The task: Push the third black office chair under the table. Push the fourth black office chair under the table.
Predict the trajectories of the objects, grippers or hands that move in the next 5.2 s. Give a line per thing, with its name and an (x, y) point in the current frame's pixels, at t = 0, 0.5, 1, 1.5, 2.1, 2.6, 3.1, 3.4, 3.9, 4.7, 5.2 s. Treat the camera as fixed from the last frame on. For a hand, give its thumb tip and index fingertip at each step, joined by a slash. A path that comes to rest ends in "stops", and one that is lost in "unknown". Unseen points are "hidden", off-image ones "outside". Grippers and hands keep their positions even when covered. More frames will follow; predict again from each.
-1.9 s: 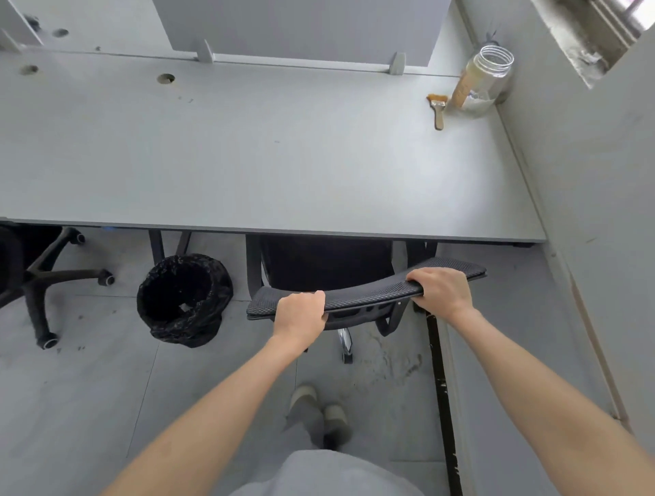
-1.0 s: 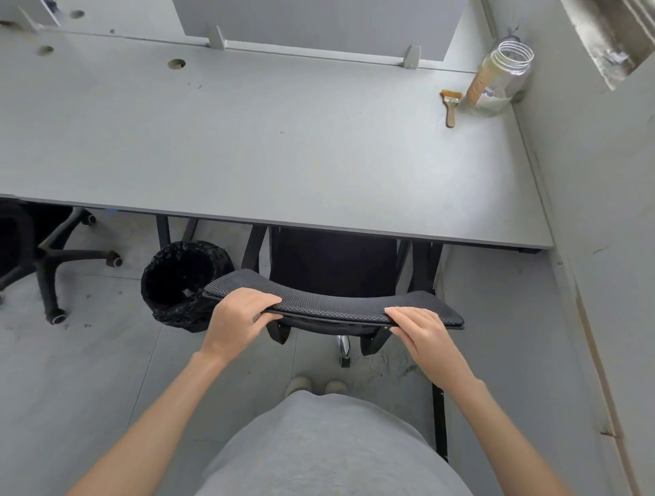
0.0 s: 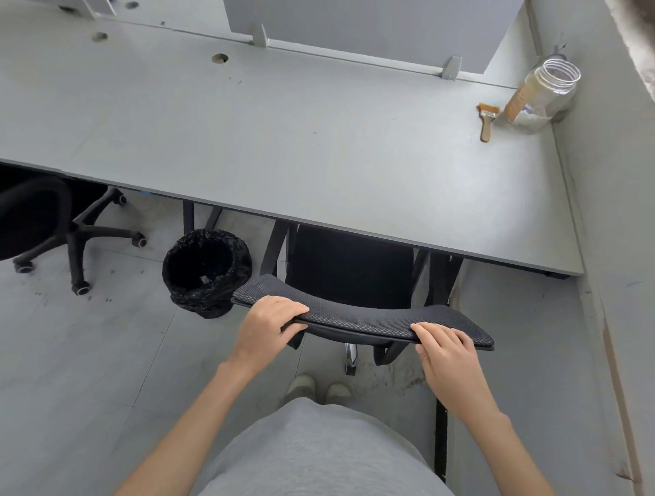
black office chair with chrome base: (353, 302) outside stops
black mesh office chair: (46, 217) (46, 217) (46, 217) (46, 217) (46, 217) (46, 217) (46, 217) outside (5, 221) stops
left hand: (305, 322)/(305, 311) (160, 453)/(162, 434) outside outside outside outside outside outside outside outside outside
right hand: (419, 338)/(413, 333) (218, 366)/(210, 362) (69, 372)/(59, 379) outside outside outside outside outside outside outside outside

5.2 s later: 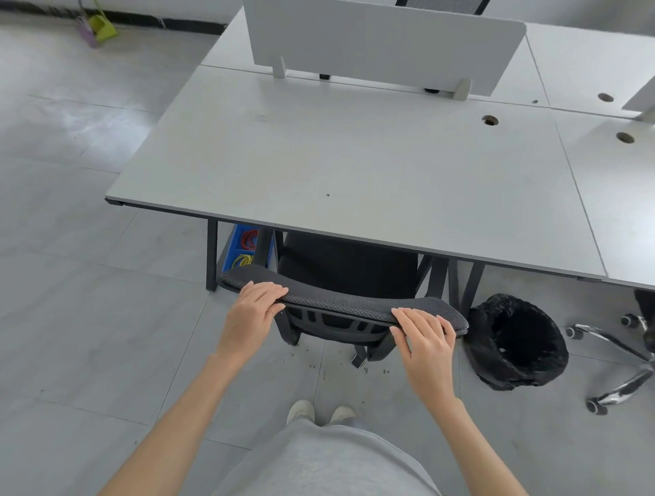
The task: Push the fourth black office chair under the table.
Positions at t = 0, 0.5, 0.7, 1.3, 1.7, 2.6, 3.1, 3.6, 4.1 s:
black mesh office chair: (343, 297) (357, 290) (357, 290) (357, 290) hidden hidden hidden hidden hidden
left hand: (278, 307)/(283, 290) (245, 318)/(255, 306) (175, 390)/(187, 374) outside outside outside outside outside outside
right hand: (398, 324)/(396, 313) (355, 331)/(347, 312) (253, 355)/(238, 343) (157, 340)/(136, 339) outside (2, 111)/outside (41, 14)/(35, 7) (112, 7)/outside outside

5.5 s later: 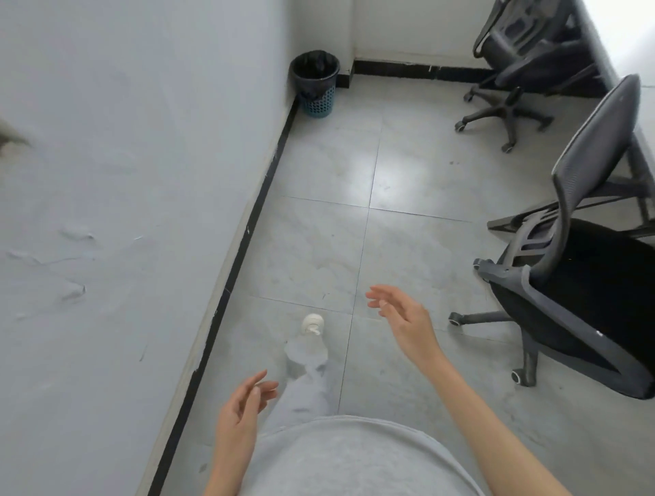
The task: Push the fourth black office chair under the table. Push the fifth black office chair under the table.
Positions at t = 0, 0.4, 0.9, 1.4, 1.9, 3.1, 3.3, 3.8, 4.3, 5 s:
black mesh office chair: (573, 271) (573, 271) (573, 271) (573, 271) (554, 268) (545, 294) (540, 294) (534, 298) (539, 301) (536, 372)
left hand: (257, 387)/(270, 373) (304, 170)/(317, 163) (385, 100)/(398, 97) (520, 67)/(528, 72) (602, 98)/(614, 107) (550, 161)/(566, 165) (544, 158)/(562, 164) (547, 155)/(564, 161) (539, 165)/(553, 169) (535, 136)/(547, 139)
right hand: (384, 306)/(370, 291) (405, 234)/(399, 216) (470, 133)/(471, 116) (578, 104)/(590, 99) (559, 155)/(572, 162) (583, 298)/(607, 285) (575, 299)/(592, 289) (554, 299)/(581, 285) (564, 309)/(589, 296) (556, 199)/(576, 200)

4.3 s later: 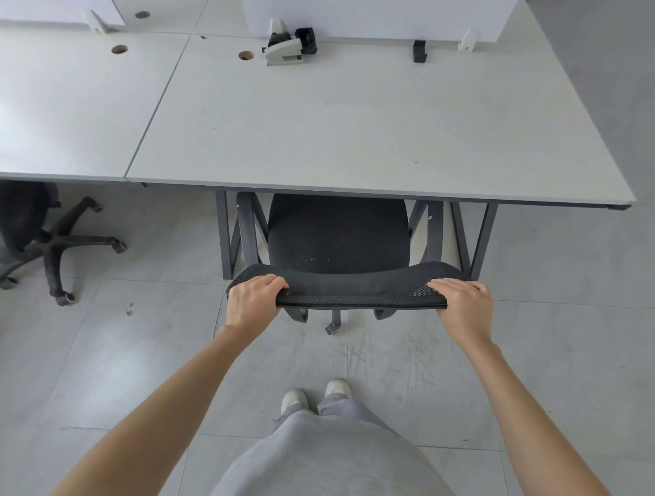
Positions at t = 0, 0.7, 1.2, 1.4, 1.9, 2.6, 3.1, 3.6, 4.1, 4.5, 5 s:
black mesh office chair: (341, 268) (288, 254) stops
dark grey mesh office chair: (29, 223) (29, 223) (29, 223) (29, 223) (29, 223) (29, 223) (29, 223) outside outside outside outside
left hand: (269, 306)/(281, 295) (254, 328)/(261, 315) outside outside outside outside outside outside outside outside outside
right hand: (446, 312)/(430, 290) (347, 315)/(340, 290) (149, 391)/(135, 389) (98, 380)/(81, 381) outside outside outside outside outside outside outside

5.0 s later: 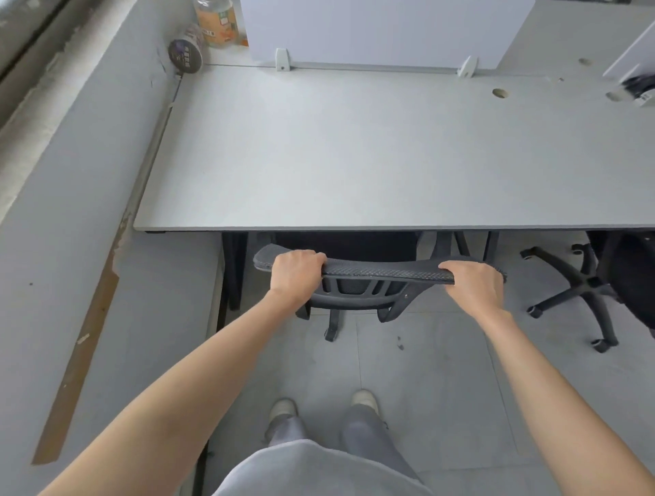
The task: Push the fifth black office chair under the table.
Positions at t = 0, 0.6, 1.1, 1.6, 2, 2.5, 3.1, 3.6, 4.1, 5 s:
dark grey mesh office chair: (363, 271) (402, 275) (412, 315) (407, 292) (392, 269) (384, 265) (382, 265) outside stops
left hand: (314, 265)/(321, 264) (378, 293)/(381, 289) (393, 391)/(395, 385) (391, 347)/(398, 338) (371, 283)/(380, 268) (362, 257)/(366, 249) (358, 263)/(363, 252) (467, 256)/(476, 252) outside outside
right hand: (450, 279)/(441, 269) (515, 296)/(505, 282) (563, 374)/(542, 356) (542, 318)/(526, 310) (505, 274)/(497, 260) (499, 244)/(479, 243) (483, 262)/(476, 246) (543, 280)/(533, 263) outside outside

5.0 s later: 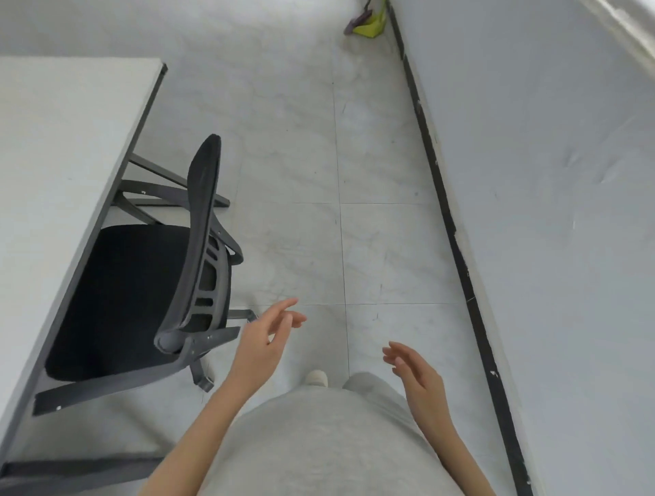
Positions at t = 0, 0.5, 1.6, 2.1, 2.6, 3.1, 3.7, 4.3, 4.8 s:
black mesh office chair: (164, 291) (164, 291) (184, 257) (163, 229) (167, 232) (203, 239) (160, 218) (126, 215) (120, 205)
left hand: (289, 316)/(301, 303) (287, 217)/(290, 202) (218, 254)/(205, 238) (146, 218)/(142, 221) (174, 224)/(170, 229) (242, 264)/(238, 258) (163, 228)/(161, 231) (110, 243)/(103, 242) (112, 237)/(102, 237)
right hand: (397, 361)/(387, 346) (337, 180)/(326, 175) (219, 170)/(197, 173) (175, 155)/(160, 155) (187, 157)/(173, 160) (261, 182)/(244, 184) (190, 163)/(178, 163) (164, 175)/(149, 170) (165, 175)/(146, 173)

